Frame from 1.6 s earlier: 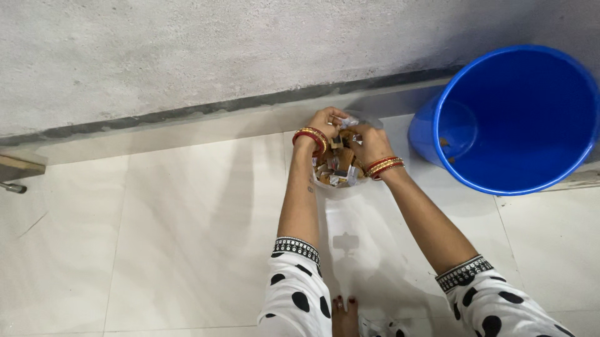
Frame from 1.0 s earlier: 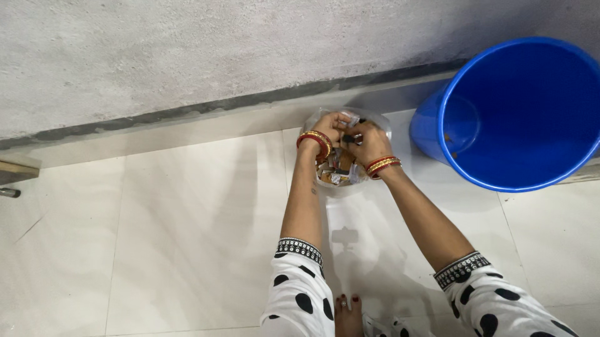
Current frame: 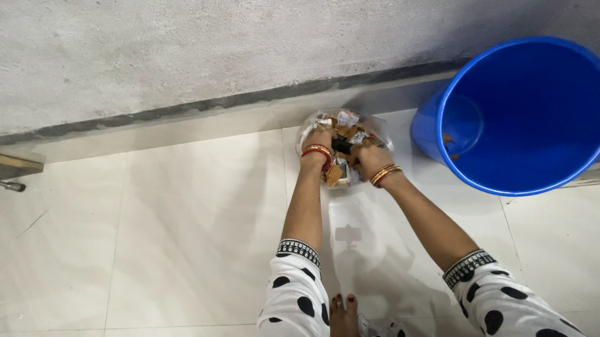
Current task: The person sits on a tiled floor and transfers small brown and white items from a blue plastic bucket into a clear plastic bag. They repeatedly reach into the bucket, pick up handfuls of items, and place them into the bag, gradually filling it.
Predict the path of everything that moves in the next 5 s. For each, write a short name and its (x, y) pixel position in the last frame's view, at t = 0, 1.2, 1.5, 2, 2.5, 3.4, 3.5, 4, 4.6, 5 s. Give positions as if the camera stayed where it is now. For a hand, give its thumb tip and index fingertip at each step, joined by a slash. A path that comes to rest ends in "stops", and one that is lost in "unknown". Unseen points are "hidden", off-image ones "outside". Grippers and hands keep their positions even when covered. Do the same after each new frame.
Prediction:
clear plastic bag of scraps: (345, 148) (343, 149) (339, 149) (338, 147) (337, 149) stops
left hand: (330, 146)/(334, 135) (320, 129)/(317, 129) (311, 126)/(312, 130) (318, 137)/(316, 127) (320, 147)/(319, 126) (325, 142)/(326, 121) (323, 142)/(324, 121) (311, 137)/(313, 126) (311, 140)/(311, 126) (321, 148)/(322, 130)
right hand: (357, 166)/(354, 161) (354, 153)/(347, 142) (351, 152)/(346, 142) (326, 182)/(321, 175) (343, 146)/(339, 124) (337, 142)/(340, 129) (336, 143)/(337, 131) (337, 142)/(334, 138) (340, 149)/(333, 137) (337, 160)/(332, 143)

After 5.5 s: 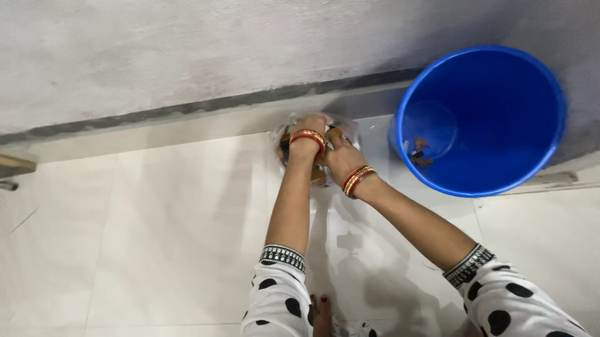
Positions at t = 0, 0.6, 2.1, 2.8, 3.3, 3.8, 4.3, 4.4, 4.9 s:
blue plastic bucket: (479, 121) (479, 121) (491, 142) (482, 133) (487, 127) stops
handful of brown and white scraps: (419, 152) (419, 152) hidden (441, 115) (459, 107) (354, 121) hidden hidden hidden
left hand: (320, 132)/(320, 124) (430, 117)/(444, 104) (436, 122)/(438, 109) (418, 122)/(434, 100) (453, 124)/(446, 79) (342, 112)/(350, 97) (318, 121)/(311, 116) (322, 119)/(309, 109) (381, 98)/(367, 68)
right hand: (335, 165)/(329, 155) (439, 141)/(434, 135) (407, 142)/(404, 127) (434, 129)/(431, 122) (449, 96)/(446, 85) (356, 104)/(350, 100) (326, 100)/(329, 107) (330, 99)/(331, 105) (403, 88)/(387, 90)

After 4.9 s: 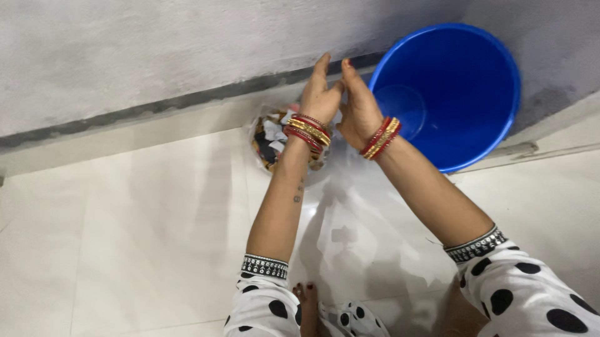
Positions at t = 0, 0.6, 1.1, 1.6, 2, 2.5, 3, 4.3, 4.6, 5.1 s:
blue plastic bucket: (443, 97) (443, 97) (443, 97) (453, 122) (455, 129) (458, 131) (459, 129) (441, 112) (436, 110) (446, 103)
small bunch of dark scraps: (401, 143) (401, 143) hidden hidden hidden hidden hidden (417, 112) (415, 108) (399, 107)
left hand: (343, 80)/(326, 51) (443, 67)/(399, 57) (423, 107)/(437, 75) (424, 100)/(439, 71) (431, 103)/(455, 75) (436, 101)/(458, 74) (434, 99)/(454, 69) (402, 109)/(419, 63) (389, 121)/(405, 81) (380, 135)/(374, 97)
right hand: (355, 65)/(349, 72) (482, 48)/(461, 59) (396, 135)/(395, 128) (390, 152)/(382, 147) (407, 100)/(427, 77) (400, 120)/(397, 107) (396, 115)/(393, 102) (416, 125)/(410, 119) (408, 119)/(401, 112) (387, 117)/(382, 106)

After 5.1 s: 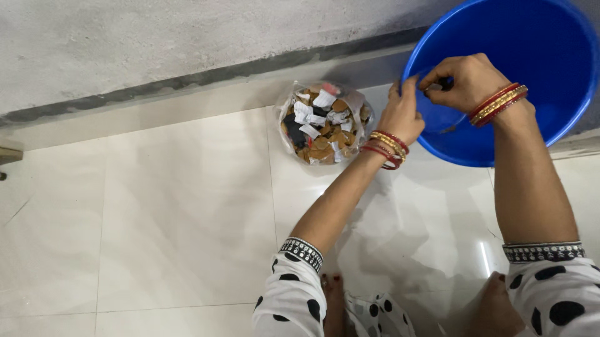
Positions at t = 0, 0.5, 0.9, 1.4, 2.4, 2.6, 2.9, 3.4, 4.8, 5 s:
blue plastic bucket: (499, 80) (497, 66) (473, 63) (467, 61) stops
small bunch of dark scraps: (441, 84) (471, 90) (450, 67) (338, 121) hidden hidden hidden hidden hidden hidden
left hand: (416, 115)/(414, 72) (450, 93)/(445, 52) (422, 91)/(414, 49) (306, 111)/(307, 107) (329, 135)/(317, 98) (329, 123)/(308, 95) (324, 114)/(306, 93) (323, 116)/(309, 101) (302, 122)/(309, 105) (288, 123)/(297, 95)
right hand: (430, 94)/(425, 82) (459, 95)/(460, 85) (439, 68)/(436, 60) (335, 125)/(330, 119) (340, 131)/(339, 96) (338, 131)/(343, 92) (336, 124)/(325, 99) (341, 130)/(328, 111) (351, 149)/(342, 108) (341, 130)/(332, 98)

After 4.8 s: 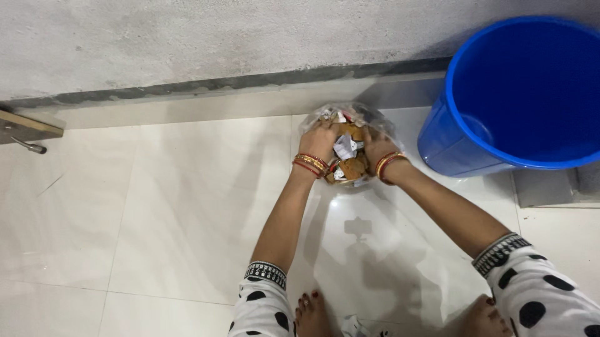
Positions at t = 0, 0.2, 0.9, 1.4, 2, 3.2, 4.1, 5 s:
left hand: (327, 135)/(336, 120) (313, 135)/(326, 109) (325, 108)/(316, 96) (298, 101)/(303, 93) (301, 106)/(315, 105) (305, 114)/(310, 107) (333, 111)/(328, 95) (344, 125)/(339, 96)
right hand: (372, 167)/(367, 126) (364, 147)/(359, 115) (360, 134)/(345, 115) (333, 166)/(328, 165) (332, 165)/(329, 164) (339, 146)/(327, 123) (366, 174)/(352, 120) (388, 139)/(392, 107)

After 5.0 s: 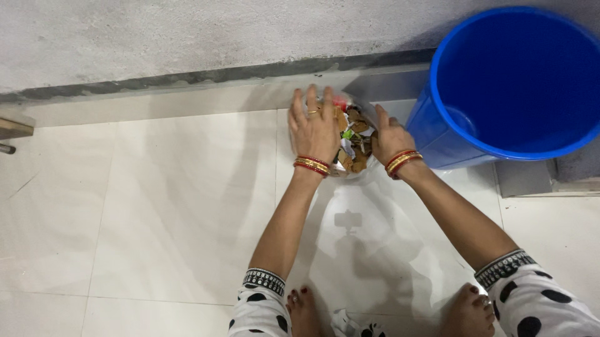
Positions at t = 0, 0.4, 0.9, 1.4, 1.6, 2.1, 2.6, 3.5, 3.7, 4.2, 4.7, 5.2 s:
left hand: (331, 120)/(326, 89) (362, 150)/(366, 140) (336, 149)/(348, 148) (332, 155)/(335, 152) (333, 162)/(341, 158) (320, 165)/(341, 139) (329, 151)/(343, 134) (329, 161)/(325, 120) (327, 148)/(327, 118) (327, 139)/(324, 110) (329, 130)/(325, 106) (309, 132)/(295, 111)
right hand: (376, 135)/(380, 101) (375, 130)/(381, 103) (391, 131)/(396, 104) (388, 133)/(390, 109) (382, 137)/(381, 118) (379, 142)/(376, 125) (378, 139)/(372, 122) (344, 156)/(333, 114) (350, 155)/(337, 124) (341, 143)/(331, 111) (341, 138)/(331, 108) (336, 154)/(345, 101)

